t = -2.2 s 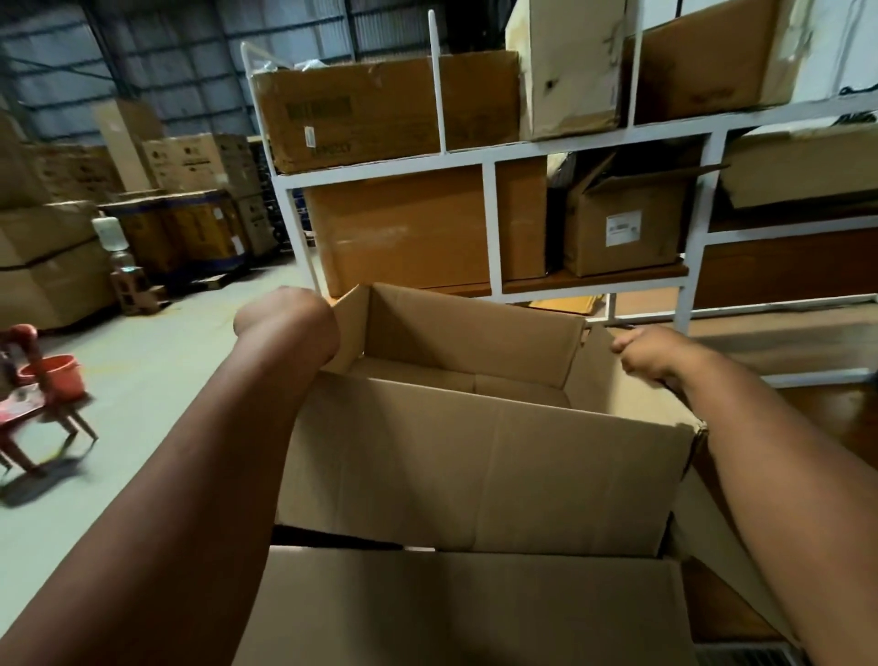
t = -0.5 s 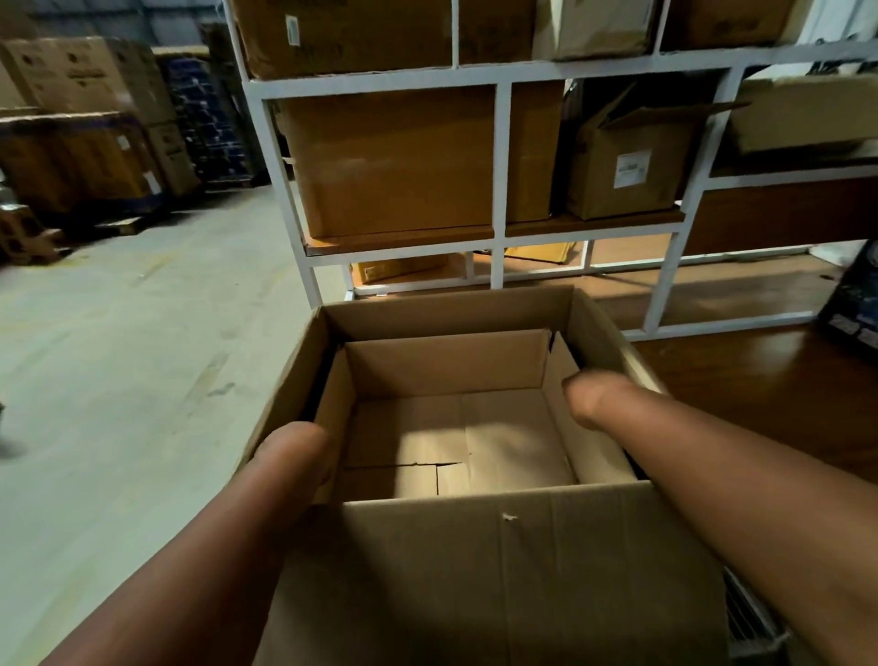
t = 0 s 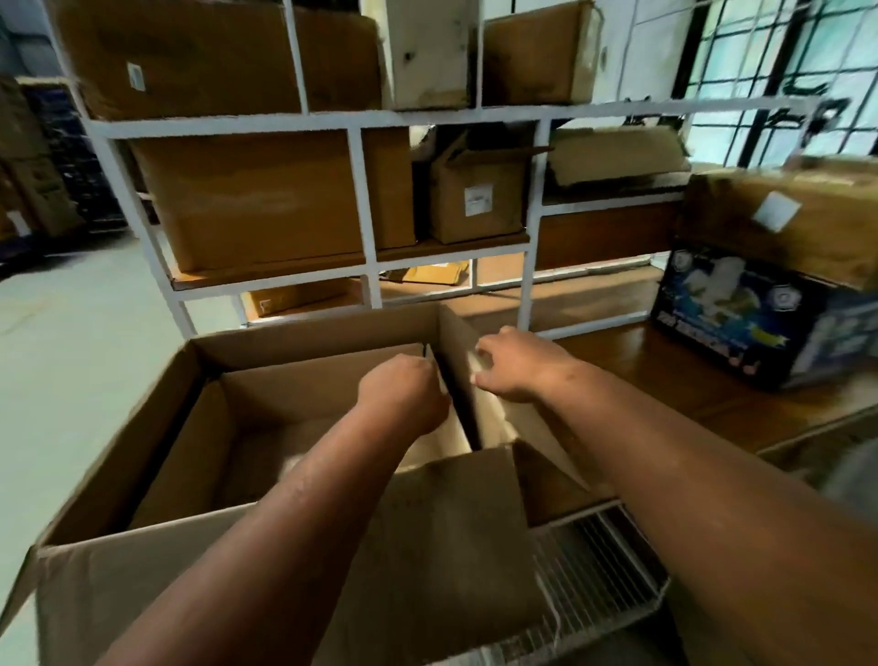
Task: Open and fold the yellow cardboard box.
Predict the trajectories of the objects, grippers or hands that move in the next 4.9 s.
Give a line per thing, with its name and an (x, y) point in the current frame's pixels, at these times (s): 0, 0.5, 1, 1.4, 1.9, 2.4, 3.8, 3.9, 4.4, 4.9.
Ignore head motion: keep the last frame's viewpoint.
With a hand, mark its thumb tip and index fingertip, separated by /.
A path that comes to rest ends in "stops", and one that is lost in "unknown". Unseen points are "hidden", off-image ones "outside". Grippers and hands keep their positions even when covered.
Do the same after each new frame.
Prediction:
medium brown cardboard box: (302, 433) (531, 372) stops
yellow cardboard box: (782, 227) (782, 227) (782, 227) (788, 239) (768, 247) (700, 322) (620, 388) (618, 394) (614, 422) (634, 424)
left hand: (447, 393)/(436, 385) outside outside outside/(864, 180) outside/(849, 194) (822, 309)/(813, 325) (758, 431)/(766, 438) (733, 396)/(730, 400) (717, 387)/(666, 358) (746, 374)/(713, 343)
right hand: (468, 371)/(473, 343) outside outside outside outside outside (772, 439)/(738, 399) (767, 435)/(736, 397) (797, 423)/(734, 373) (780, 298)/(752, 314)

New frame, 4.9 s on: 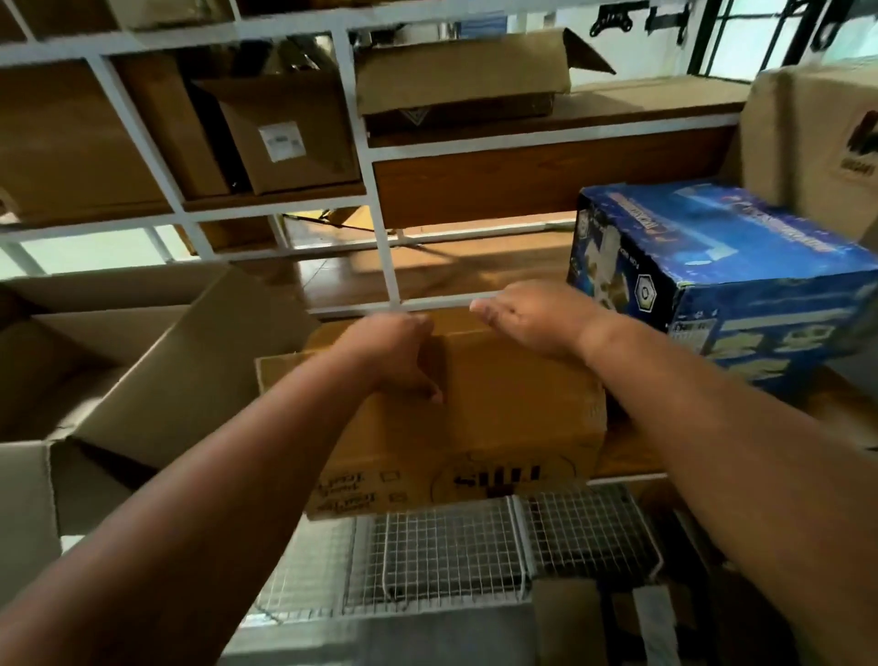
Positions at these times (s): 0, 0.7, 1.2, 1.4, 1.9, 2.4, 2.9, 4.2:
yellow cardboard box: (453, 419) (454, 411) (436, 400) (427, 386) (428, 406) (443, 388) (438, 408) (446, 417)
left hand: (443, 395)/(430, 347) (445, 465)/(458, 454) (425, 335)/(420, 322) (409, 341)/(396, 317) (395, 347)/(397, 321) (541, 428)/(537, 407) (587, 439)/(565, 366) (340, 444)/(295, 427)
right hand: (470, 302)/(483, 317) (490, 468)/(486, 459) (441, 302)/(435, 268) (430, 318)/(435, 269) (448, 328)/(442, 311) (503, 313)/(521, 299) (607, 337)/(620, 324) (340, 396)/(327, 379)

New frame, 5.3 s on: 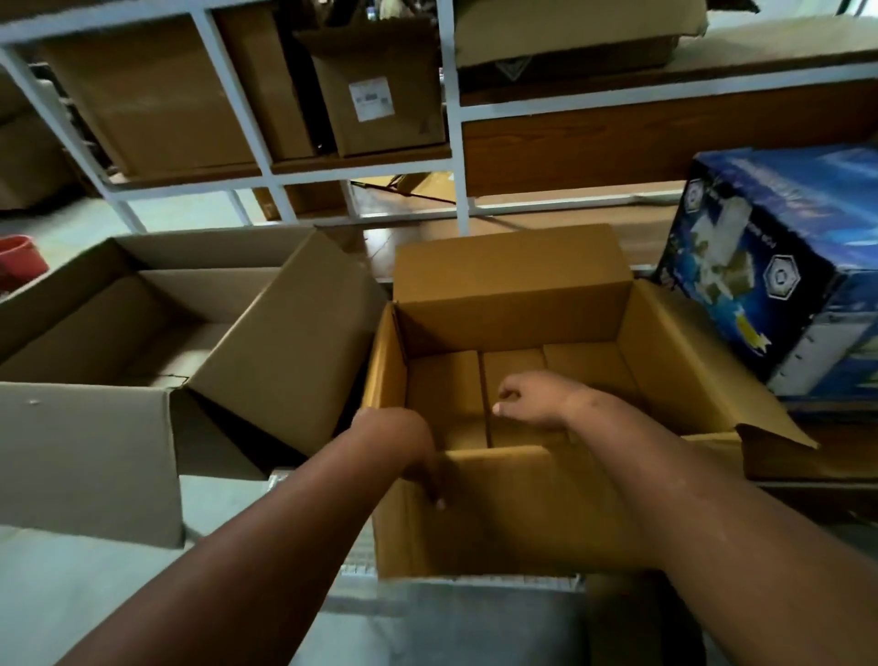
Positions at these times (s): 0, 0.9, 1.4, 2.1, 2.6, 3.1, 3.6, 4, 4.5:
yellow cardboard box: (528, 405) (544, 391) (539, 395) (403, 241) (145, 243) (66, 256) (70, 288) (107, 297) (134, 318)
left hand: (446, 501)/(410, 457) (419, 491)/(402, 470) (417, 468)/(399, 446) (180, 292)/(169, 245) outside outside outside outside outside
right hand: (493, 404)/(498, 389) (608, 307)/(605, 274) (622, 284)/(619, 275) (574, 114)/(580, 119) (314, 73)/(326, 77) (219, 114)/(229, 115) (239, 195)/(246, 200) (255, 192)/(260, 199) (263, 215)/(263, 214)

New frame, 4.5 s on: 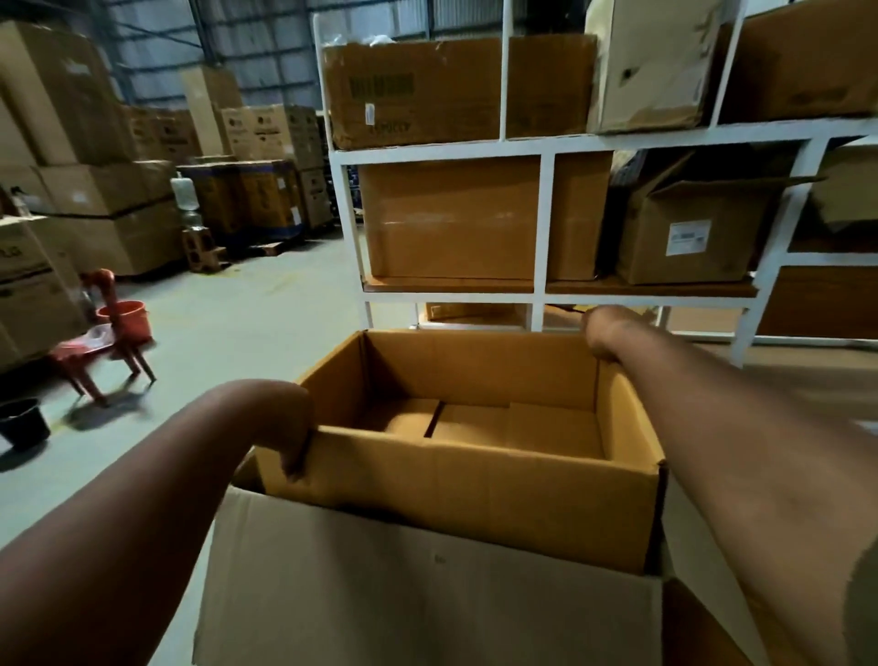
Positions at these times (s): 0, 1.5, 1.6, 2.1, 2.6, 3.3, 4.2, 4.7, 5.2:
yellow cardboard box: (473, 446) (463, 444) (461, 443) (433, 436) (441, 446) (469, 443) (441, 452) (443, 454) (495, 452)
left hand: (298, 474)/(295, 441) (290, 482)/(293, 455) (294, 490)/(296, 455) (486, 491)/(491, 458) (503, 531)/(499, 532) (327, 438)/(320, 421) (491, 549)/(506, 540) (508, 538)/(502, 526) outside
right hand: (605, 343)/(596, 341) (583, 349)/(582, 348) (577, 355)/(578, 351) (495, 396)/(497, 405) (538, 505)/(550, 509) (357, 423)/(326, 391) (536, 483)/(545, 481) (535, 480)/(546, 478) outside

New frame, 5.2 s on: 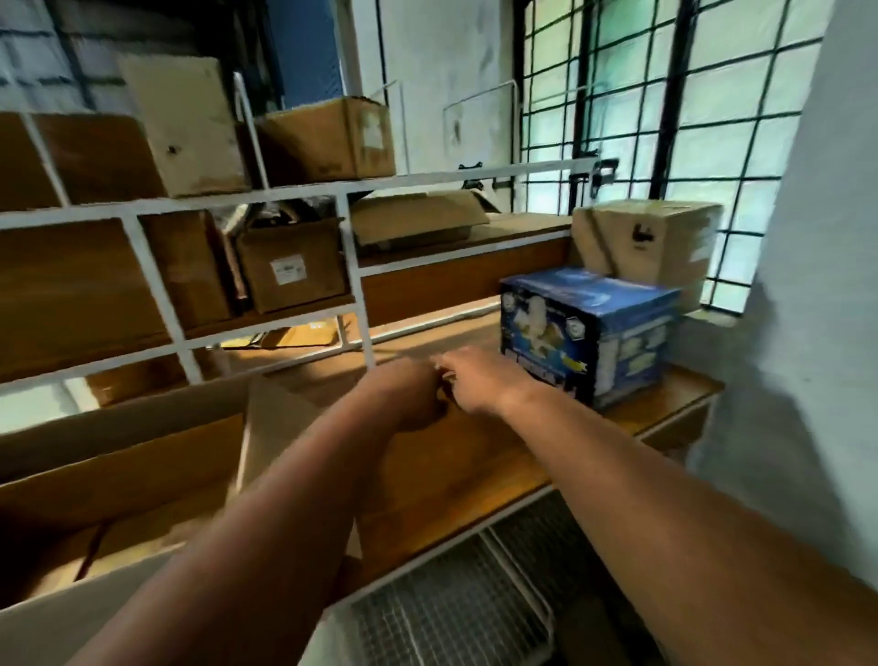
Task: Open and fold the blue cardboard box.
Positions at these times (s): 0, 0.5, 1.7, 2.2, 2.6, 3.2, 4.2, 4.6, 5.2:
blue printed cardboard box: (587, 336) (587, 336) (533, 379) (495, 382) (479, 408) (469, 409) (456, 416) (471, 419) (465, 415)
left hand: (445, 403)/(444, 388) (625, 364)/(622, 354) (615, 309)/(572, 309) (543, 307)/(504, 350) (496, 360)/(479, 366) (489, 357)/(445, 366) (502, 349)/(478, 340) (544, 369)/(507, 349) (536, 349)/(472, 316)
right hand: (446, 381)/(434, 376) (637, 363)/(630, 348) (602, 302)/(622, 302) (586, 263)/(572, 284) (516, 346)/(511, 344) (526, 329)/(542, 315) (525, 378)/(508, 346) (549, 374)/(524, 347) (512, 344)/(497, 317)

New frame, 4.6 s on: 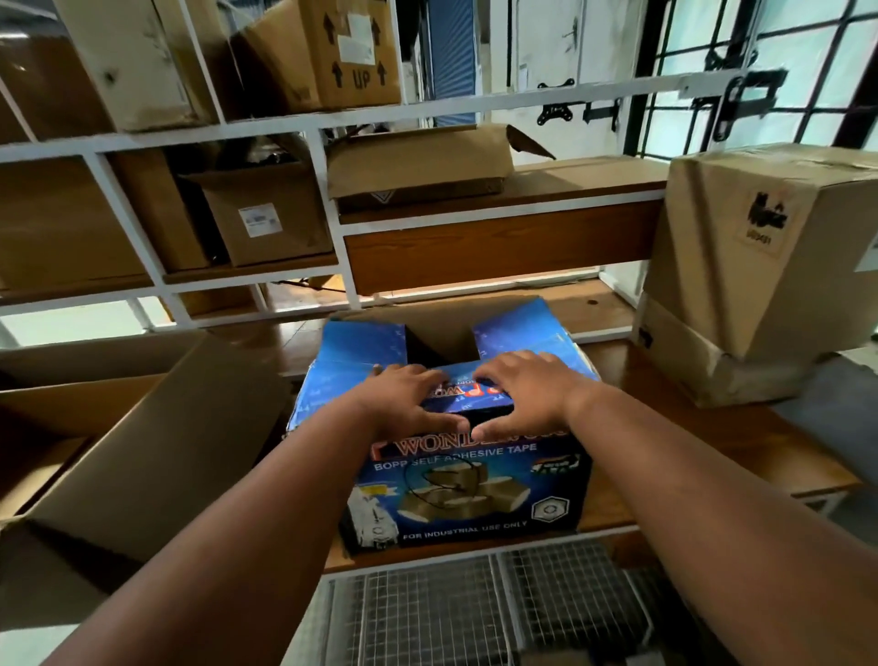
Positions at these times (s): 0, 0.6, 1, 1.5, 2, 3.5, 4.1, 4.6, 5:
blue printed cardboard box: (446, 426) (446, 408) (460, 412) (440, 407) (456, 397) (454, 407) (450, 415) (439, 382) (313, 307)
left hand: (466, 420)/(449, 371) (463, 389)/(423, 314) (483, 394)/(456, 399) (460, 417)/(457, 412) (463, 431)/(466, 409) (358, 458)/(328, 418) (363, 448)/(340, 425) (323, 404)/(307, 389) (135, 313)/(92, 291)
right hand: (472, 429)/(473, 373) (448, 368)/(468, 318) (499, 402)/(495, 382) (480, 409)/(488, 410) (554, 321)/(591, 322) (382, 387)/(409, 389) (513, 419)/(547, 395) (510, 368)/(525, 350) (384, 266)/(424, 239)

